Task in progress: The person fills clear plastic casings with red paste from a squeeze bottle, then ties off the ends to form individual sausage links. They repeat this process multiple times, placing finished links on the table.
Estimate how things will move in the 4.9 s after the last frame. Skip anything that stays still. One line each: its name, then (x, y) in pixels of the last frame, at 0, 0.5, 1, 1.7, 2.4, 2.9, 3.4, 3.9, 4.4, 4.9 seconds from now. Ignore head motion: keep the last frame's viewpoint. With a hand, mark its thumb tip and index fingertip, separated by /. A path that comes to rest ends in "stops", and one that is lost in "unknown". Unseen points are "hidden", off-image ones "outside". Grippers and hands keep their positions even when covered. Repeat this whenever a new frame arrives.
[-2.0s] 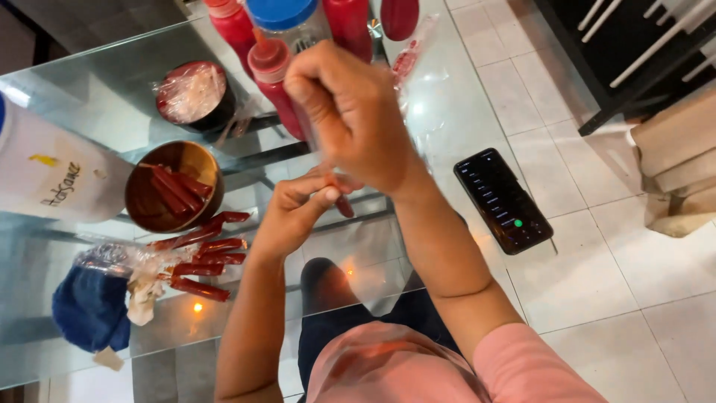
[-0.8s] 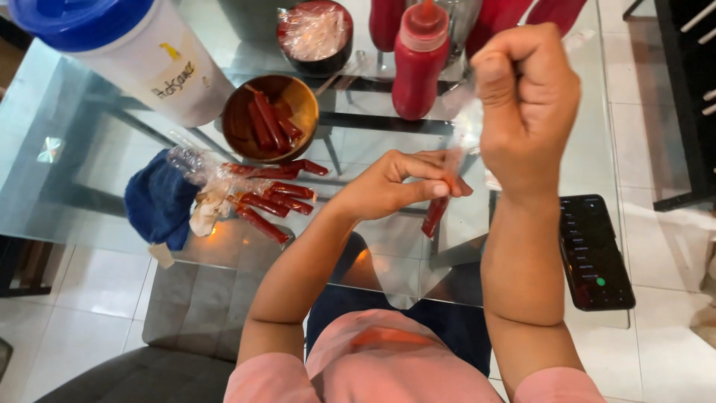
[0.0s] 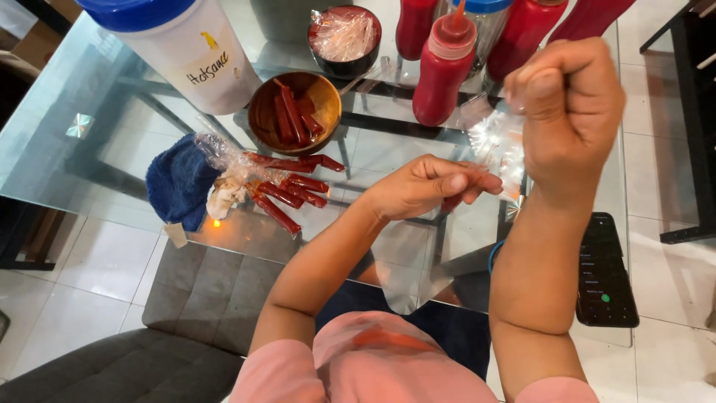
clear plastic casing filled with red paste: (453, 201) (452, 207) (472, 208) (379, 154) (392, 175) (394, 184) (388, 193) (395, 190) (396, 193) (384, 210)
left hand: (463, 179)/(494, 185) (474, 178)/(481, 205) (478, 187)/(487, 211) (338, 102)/(362, 112) (351, 141)/(380, 152) (358, 146)/(385, 165) (361, 153)/(385, 174) (361, 152)/(387, 173) (365, 156)/(390, 173) (386, 176)/(401, 196)
right hand: (542, 70)/(530, 78) (555, 55)/(549, 76) (594, 41)/(574, 63) (414, 187)/(460, 141) (418, 191)/(406, 188) (418, 206)/(414, 194) (418, 203)/(404, 188) (423, 208)/(407, 203) (422, 207)/(409, 194) (418, 206)/(421, 198)

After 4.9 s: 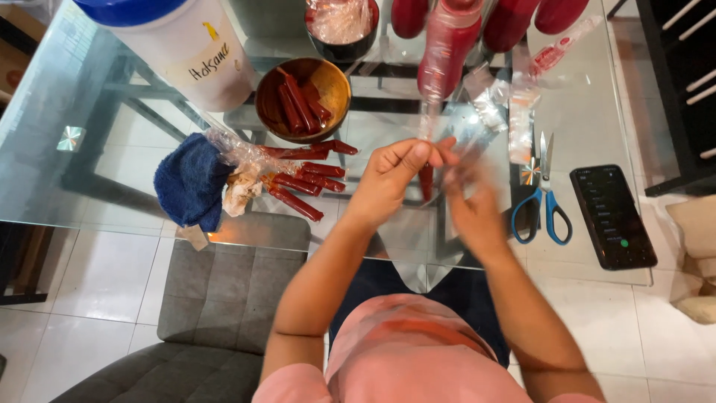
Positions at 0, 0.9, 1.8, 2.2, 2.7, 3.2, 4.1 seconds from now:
clear plastic casing filled with red paste: (426, 179) (436, 199) (435, 192) (442, 194) (433, 190) (428, 200) (406, 216)
left hand: (427, 144)/(441, 163) (438, 206)/(438, 211) (433, 195)/(439, 200) (441, 199)/(446, 206) (433, 197)/(439, 200) (426, 199)/(432, 200) (432, 219)/(437, 221)
right hand: (447, 176)/(448, 169) (471, 196)/(487, 212) (461, 194)/(460, 191) (466, 180)/(448, 158) (454, 188)/(440, 178) (475, 206)/(482, 213) (507, 189)/(516, 206)

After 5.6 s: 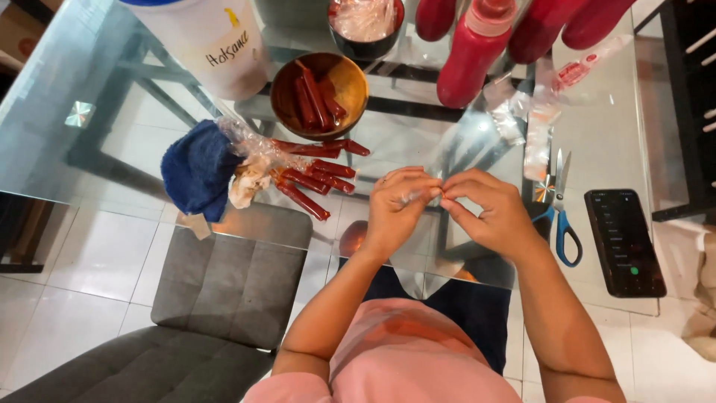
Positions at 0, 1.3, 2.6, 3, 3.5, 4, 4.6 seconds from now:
clear plastic casing filled with red paste: (431, 190) (431, 174) (433, 179) (436, 179) (424, 181) (423, 179) (400, 142)
left hand: (439, 191)/(439, 185) (433, 178)/(419, 193) (425, 173)/(436, 171) (438, 177)/(439, 171) (426, 174)/(429, 171) (431, 177)/(434, 176) (230, 142)/(241, 141)
right hand: (442, 203)/(440, 200) (433, 182)/(441, 173) (444, 179)/(443, 170) (444, 172)/(447, 164) (448, 147)/(451, 149) (462, 111)/(461, 116) (414, 117)/(424, 85)

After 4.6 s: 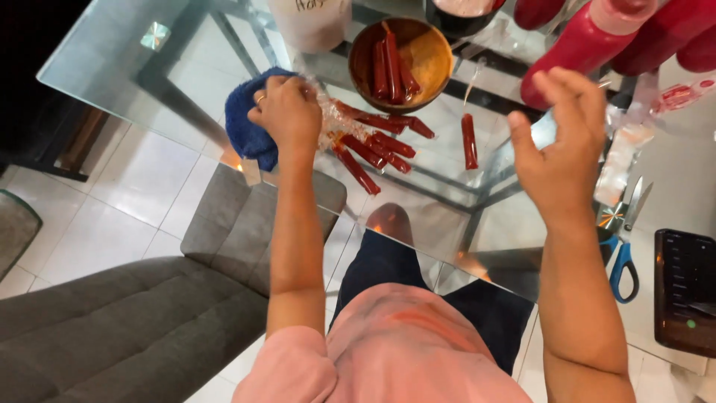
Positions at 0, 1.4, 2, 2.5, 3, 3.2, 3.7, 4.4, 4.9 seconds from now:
clear plastic casing filled with red paste: (357, 170) (522, 168) (561, 188) (557, 192) (555, 197) (554, 197) (551, 197) (585, 196) (585, 199)
left hand: (300, 95)/(310, 96) (567, 133)/(578, 148) (604, 164)/(609, 176) (597, 172)/(603, 183) (594, 177)/(599, 191) (592, 179)/(596, 193) (586, 182)/(594, 194) (661, 166)/(666, 175) (626, 194)/(630, 202)
right hand: (515, 107)/(536, 74) (610, 89)/(576, 99) outside/(672, 72) outside/(685, 71) outside/(703, 70) outside/(708, 70) outside outside outside

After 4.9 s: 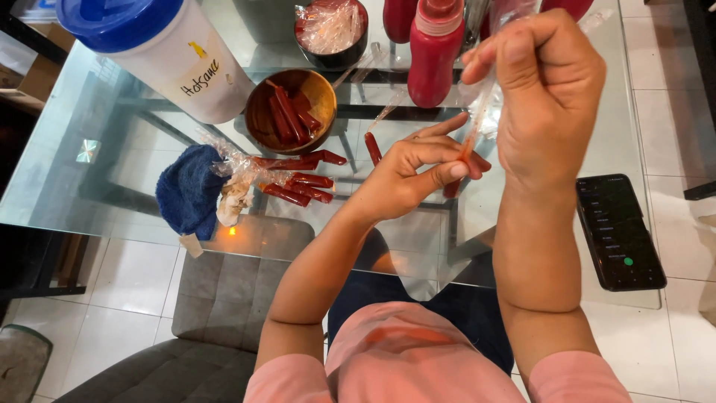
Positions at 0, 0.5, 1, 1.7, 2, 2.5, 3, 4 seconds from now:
clear plastic casing filled with red paste: (454, 181) (380, 117) (394, 134) (385, 142) (380, 136) (380, 125) (376, 129) (369, 155)
left hand: (466, 170)/(477, 175) (331, 86)/(352, 74) (344, 115)/(359, 110) (347, 118)/(364, 126) (344, 112)/(360, 122) (331, 109)/(347, 109) (331, 114)/(346, 113) (328, 133)/(341, 131)
right hand: (514, 28)/(492, 56) (384, 147)/(403, 121) (400, 162)/(410, 131) (413, 139)/(400, 135) (415, 133)/(393, 165) (405, 145)/(409, 127) (391, 155)/(404, 129) (400, 150)/(396, 199)

